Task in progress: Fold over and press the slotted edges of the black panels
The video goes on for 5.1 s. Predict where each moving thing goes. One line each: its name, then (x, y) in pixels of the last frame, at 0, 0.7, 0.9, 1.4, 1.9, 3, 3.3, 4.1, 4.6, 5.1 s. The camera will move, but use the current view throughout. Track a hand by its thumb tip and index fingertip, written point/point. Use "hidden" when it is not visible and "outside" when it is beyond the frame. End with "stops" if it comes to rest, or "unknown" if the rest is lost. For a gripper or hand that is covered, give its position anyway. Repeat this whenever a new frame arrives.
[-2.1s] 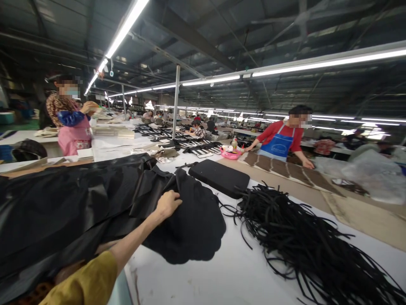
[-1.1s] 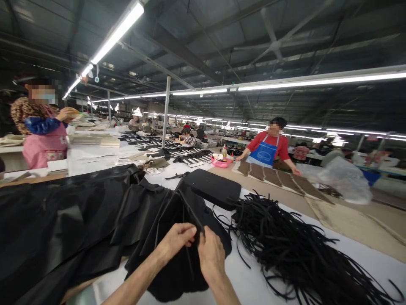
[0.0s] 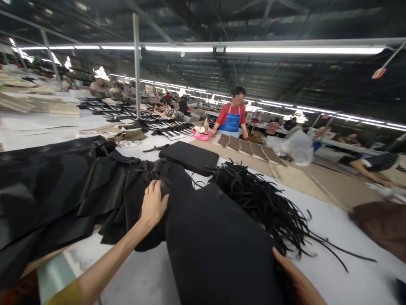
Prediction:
black rounded panel with slot: (219, 246) outside outside outside outside outside outside outside outside outside
left hand: (167, 197)/(162, 185) (222, 299)/(219, 290) (231, 296)/(232, 290) outside/(264, 300) (241, 294)/(246, 290) (231, 264)/(232, 268) (225, 264)/(227, 261) (211, 254)/(206, 253) outside/(200, 272) outside/(184, 289)
right hand: (274, 246)/(257, 244) outside outside outside/(254, 295) outside (265, 297)/outside outside outside outside outside

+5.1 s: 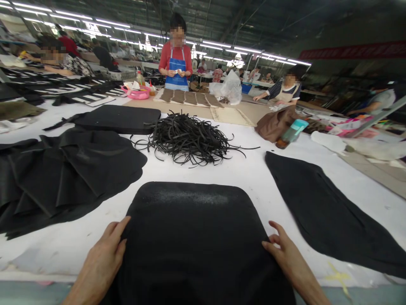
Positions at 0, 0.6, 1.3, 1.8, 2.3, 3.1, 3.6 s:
black rounded panel with slot: (197, 250) (193, 262) (192, 258) (188, 236) (189, 238) (194, 240) (185, 240)
left hand: (125, 235)/(132, 217) (171, 290)/(182, 237) (145, 291)/(157, 269) (168, 207)/(171, 209) (188, 196)/(183, 199) (187, 191)/(183, 196) (188, 190)/(184, 194)
right hand: (263, 240)/(267, 223) (213, 290)/(205, 241) unknown

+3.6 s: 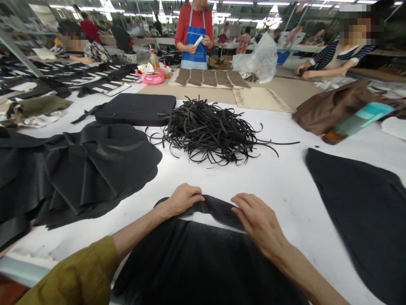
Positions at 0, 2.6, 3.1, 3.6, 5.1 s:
black rounded panel with slot: (200, 267) hidden hidden (191, 248) (219, 264)

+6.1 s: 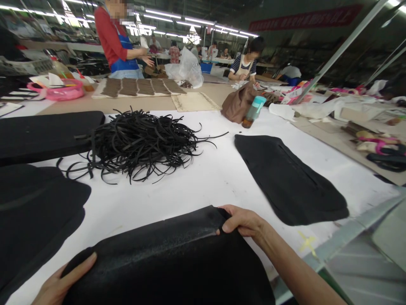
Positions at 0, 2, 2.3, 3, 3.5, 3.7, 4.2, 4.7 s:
black rounded panel with slot: (171, 278) hidden outside outside outside (137, 296) (158, 285) (144, 276)
left hand: (102, 255)/(97, 250) (72, 267)/(96, 265) (96, 265)/(104, 252) (77, 252)/(89, 233) (97, 271)/(124, 240) (92, 274)/(122, 238) (88, 271)/(122, 239) (88, 271)/(122, 239)

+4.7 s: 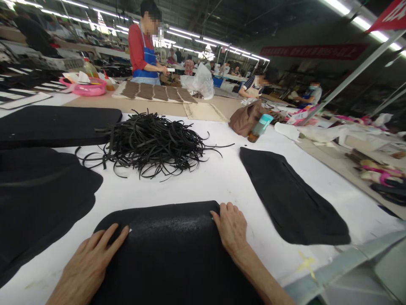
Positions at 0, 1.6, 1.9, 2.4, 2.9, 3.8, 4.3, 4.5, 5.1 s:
thin black strip: hidden hidden hidden (171, 184) (165, 213) (175, 230) stops
left hand: (94, 255)/(126, 231) (58, 252)/(91, 231) (127, 215)/(138, 216) (150, 207)/(153, 215) (120, 227)/(125, 231) (118, 240)/(119, 246) (120, 238)/(121, 242) (121, 236)/(120, 242) (124, 241)/(136, 240)
right hand: (216, 210)/(221, 213) (221, 205)/(220, 208) (177, 181)/(171, 182) (160, 207)/(160, 210) (204, 205)/(201, 208) (214, 221)/(219, 231) (213, 220)/(219, 230) (212, 220)/(218, 229) (214, 220)/(216, 227)

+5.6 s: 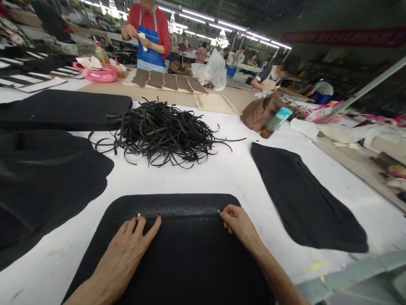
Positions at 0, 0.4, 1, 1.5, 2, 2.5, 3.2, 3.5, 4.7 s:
thin black strip: hidden hidden hidden hidden hidden hidden (183, 190) (186, 197) (184, 211)
left hand: (127, 244)/(160, 218) (129, 241)/(159, 219) (128, 240)/(153, 218) (171, 233)/(185, 217) (140, 244)/(159, 222) (140, 202)/(147, 207) (166, 186)/(170, 189) (151, 192)/(155, 196) (133, 213)/(136, 214)
right hand: (222, 213)/(224, 220) (223, 214)/(224, 220) (227, 214)/(230, 218) (199, 232)/(188, 217) (225, 230)/(210, 219) (191, 181)/(190, 184) (201, 195)/(201, 204) (217, 200)/(221, 209) (218, 204)/(221, 211)

